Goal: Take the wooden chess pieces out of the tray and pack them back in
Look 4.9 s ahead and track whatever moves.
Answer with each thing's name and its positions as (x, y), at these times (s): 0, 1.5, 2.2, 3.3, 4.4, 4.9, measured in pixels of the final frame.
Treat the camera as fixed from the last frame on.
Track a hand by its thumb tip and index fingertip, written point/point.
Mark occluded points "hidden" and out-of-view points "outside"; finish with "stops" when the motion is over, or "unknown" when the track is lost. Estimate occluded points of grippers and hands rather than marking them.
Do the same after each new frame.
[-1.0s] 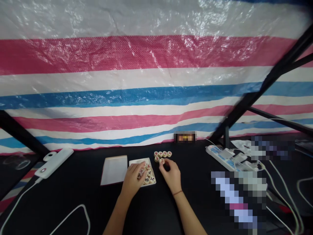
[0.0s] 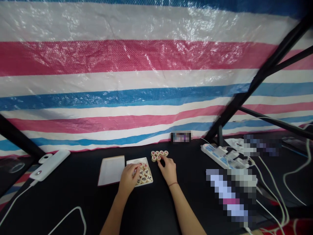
round wooden chess piece: hidden (151, 165) (164, 160) (164, 160) hidden hidden
round wooden chess piece: hidden (145, 166) (146, 168) (164, 158) stops
left hand: (138, 168)/(141, 166) (145, 165)/(145, 163) (145, 171)/(146, 163) (144, 170)/(147, 166) (147, 164)/(147, 167) (149, 166)/(148, 162)
right hand: (159, 160)/(160, 156) (152, 168)/(150, 164) (155, 167)/(156, 161) (165, 161)/(164, 158) (152, 165)/(148, 164) (151, 169)/(149, 163)

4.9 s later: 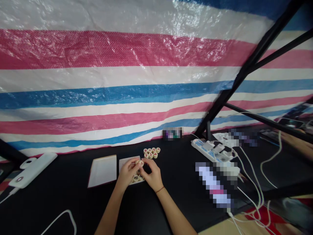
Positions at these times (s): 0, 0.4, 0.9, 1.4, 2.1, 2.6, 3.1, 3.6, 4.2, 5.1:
round wooden chess piece: (141, 163) (162, 155) (162, 156) (162, 156) (161, 157) hidden hidden hidden hidden hidden
round wooden chess piece: (137, 162) (129, 160) (142, 167) (167, 155) (162, 155) stops
round wooden chess piece: hidden hidden hidden hidden hidden hidden hidden hidden (139, 167) (149, 163)
left hand: (140, 164)/(140, 160) (133, 162)/(132, 156) (138, 171)/(143, 163) (137, 168)/(139, 161) (135, 167)/(138, 164) (134, 166)/(137, 163) (126, 169)/(126, 170) (124, 172)/(126, 172) (134, 164)/(135, 162) (134, 171)/(139, 165)
right hand: (142, 167)/(141, 161) (163, 156)/(163, 154) (139, 171)/(138, 164) (168, 157)/(168, 153) (163, 158)/(162, 154) (161, 156)/(161, 154) (140, 162)/(138, 166) (139, 163)/(140, 169) (136, 170)/(133, 164) (136, 172)/(137, 166)

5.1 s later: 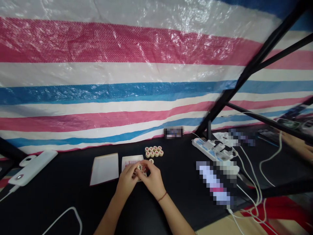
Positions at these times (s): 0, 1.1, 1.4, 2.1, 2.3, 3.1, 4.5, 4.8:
round wooden chess piece: (140, 167) (149, 159) stops
round wooden chess piece: hidden hidden hidden hidden (142, 167) (155, 164) (155, 161) hidden
round wooden chess piece: hidden hidden hidden hidden (139, 163) (129, 159) (155, 159) (153, 158)
left hand: (136, 170)/(141, 163) (129, 165)/(132, 161) (129, 168)/(130, 168) (132, 165)/(132, 164) (139, 162)/(140, 163) (132, 162)/(130, 155) (135, 167)/(138, 162) (130, 164)/(133, 161)
right hand: (138, 171)/(139, 164) (150, 162)/(150, 160) (141, 171)/(143, 162) (139, 180)/(141, 161) (141, 171)/(140, 162) (157, 167)/(155, 166) (156, 162)/(154, 158) (155, 161)/(154, 158)

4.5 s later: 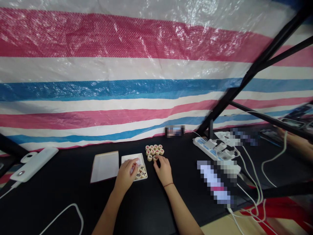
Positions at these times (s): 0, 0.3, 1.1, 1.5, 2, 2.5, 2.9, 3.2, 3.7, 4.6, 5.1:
round wooden chess piece: hidden hidden hidden (146, 165) (163, 165) (161, 162) (159, 159) (159, 159) (160, 159) hidden hidden
round wooden chess piece: hidden hidden hidden (143, 163) (129, 156) (141, 163) (151, 163) (159, 159) stops
left hand: (136, 165)/(139, 160) (131, 163)/(134, 159) (136, 162)/(136, 162) (145, 162)/(145, 163) (132, 157)/(129, 153) (142, 166)/(141, 160) (145, 170)/(147, 161) (143, 168)/(146, 161) (142, 168)/(145, 163) (140, 165)/(141, 164) (143, 165)/(144, 167)
right hand: (156, 161)/(155, 157) (156, 159)/(155, 156) (140, 173)/(143, 159) (148, 169)/(145, 164) (164, 166)/(163, 165) (156, 163)/(155, 159) (153, 166)/(152, 162) (160, 162)/(158, 158) (161, 160)/(160, 157) (147, 163)/(144, 163) (150, 163)/(145, 165)

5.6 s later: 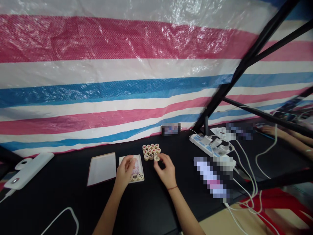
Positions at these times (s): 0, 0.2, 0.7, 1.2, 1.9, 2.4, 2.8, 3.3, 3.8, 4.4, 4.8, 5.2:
round wooden chess piece: (156, 158) (164, 158) (160, 158) (160, 158) hidden hidden hidden hidden hidden hidden hidden hidden
round wooden chess piece: (133, 160) (128, 159) (144, 168) (160, 157) stops
round wooden chess piece: hidden hidden hidden hidden hidden hidden hidden hidden hidden (129, 171) (151, 167) (150, 167)
round wooden chess piece: hidden hidden hidden hidden hidden hidden hidden hidden hidden (124, 172) (124, 159) (134, 169)
left hand: (134, 160)/(134, 159) (131, 161)/(130, 155) (142, 171)/(146, 162) (126, 171)/(129, 167) (128, 182)/(130, 175) (129, 181)/(130, 173) (130, 179)/(132, 174) (131, 177)/(135, 173) (125, 182)/(126, 180) (129, 172)/(128, 170) (127, 161)/(125, 158) (136, 171)/(135, 166)
right hand: (157, 161)/(156, 156) (165, 159)/(164, 156) (143, 173)/(143, 165) (162, 160)/(160, 156) (161, 159)/(159, 155) (161, 157)/(161, 154) (138, 181)/(138, 165) (139, 179)/(139, 165) (129, 185)/(126, 176) (131, 176)/(127, 169) (152, 169)/(150, 165) (148, 172)/(145, 165)

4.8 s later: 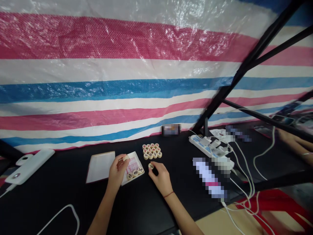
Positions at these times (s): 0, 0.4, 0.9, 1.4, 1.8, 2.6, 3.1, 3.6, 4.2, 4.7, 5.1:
round wooden chess piece: (125, 157) (134, 167) (141, 171) (151, 165) (148, 161) stops
round wooden chess piece: hidden hidden hidden hidden hidden hidden (144, 170) (154, 162) stops
round wooden chess piece: hidden hidden hidden hidden hidden hidden (139, 169) (127, 163) (149, 165) (158, 161) (154, 161)
left hand: (128, 159)/(125, 156) (136, 169)/(135, 164) (138, 174)/(137, 162) (134, 179)/(134, 168) (134, 179)/(134, 172) (131, 174)/(131, 176) (141, 170)/(140, 169) (130, 165)/(128, 158) (142, 175)/(140, 162) (136, 177)/(137, 169) (135, 176)/(137, 169)
right hand: (152, 168)/(150, 163) (148, 171)/(145, 163) (145, 174)/(142, 171) (152, 167)/(151, 164) (150, 164)/(149, 161) (140, 176)/(139, 168) (145, 174)/(141, 166) (155, 164)/(154, 161) (150, 167)/(149, 163) (158, 163)/(158, 159) (155, 164)/(153, 160)

